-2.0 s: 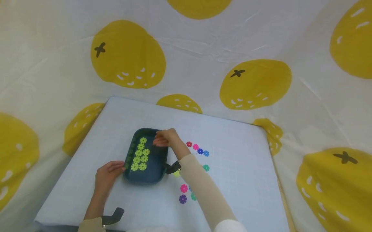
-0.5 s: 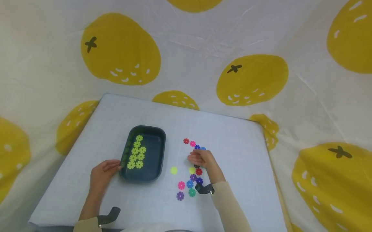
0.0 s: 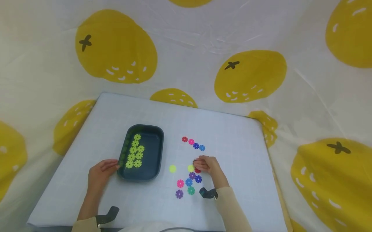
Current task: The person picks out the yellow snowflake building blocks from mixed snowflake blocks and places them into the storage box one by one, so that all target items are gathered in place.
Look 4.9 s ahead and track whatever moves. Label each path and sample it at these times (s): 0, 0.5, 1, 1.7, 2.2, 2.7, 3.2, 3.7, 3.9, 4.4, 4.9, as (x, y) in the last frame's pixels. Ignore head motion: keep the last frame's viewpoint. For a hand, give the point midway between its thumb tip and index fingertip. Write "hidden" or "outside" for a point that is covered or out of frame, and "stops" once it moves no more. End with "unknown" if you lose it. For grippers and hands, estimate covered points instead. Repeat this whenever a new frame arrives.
yellow snowflake block: (191, 168) (191, 168) (191, 168) (188, 168) (188, 165) (188, 156) (188, 145) (188, 139) (188, 138) (185, 136) (180, 133)
right hand: (198, 159) (199, 161) (193, 167) (189, 169) (188, 165) (188, 155) (189, 144) (189, 137) (189, 136) (186, 133) (180, 131)

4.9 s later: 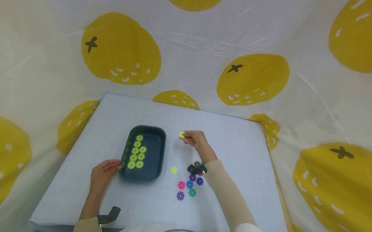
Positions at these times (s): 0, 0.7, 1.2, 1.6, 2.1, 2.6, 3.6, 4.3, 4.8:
yellow snowflake block: (182, 135) (172, 134) (158, 131) (147, 131) (142, 132) (142, 133) (145, 142) stops
right hand: (182, 133) (172, 131) (158, 128) (147, 129) (142, 130) (142, 131) (149, 139) stops

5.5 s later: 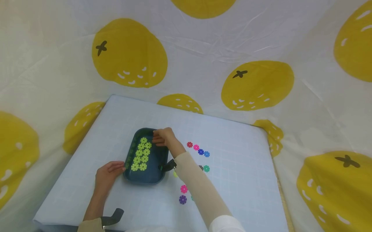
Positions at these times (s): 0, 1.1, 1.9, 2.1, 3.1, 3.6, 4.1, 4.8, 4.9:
right hand: (152, 133) (183, 134) (192, 152) (192, 156) (189, 165) (184, 169) (180, 172) stops

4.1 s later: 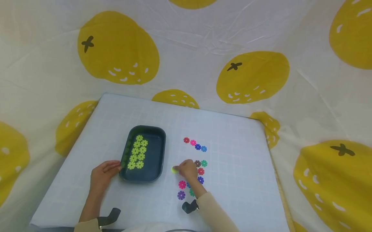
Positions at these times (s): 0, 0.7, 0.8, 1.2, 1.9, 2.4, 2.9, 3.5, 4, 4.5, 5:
yellow snowflake block: (174, 169) (174, 168) (174, 168) (174, 168) (177, 166) (181, 157) (181, 144) (174, 137) (164, 132) (154, 130) (149, 130)
right hand: (177, 169) (175, 170) (174, 170) (174, 170) (177, 164) (182, 155) (182, 142) (175, 135) (165, 129) (155, 126) (149, 128)

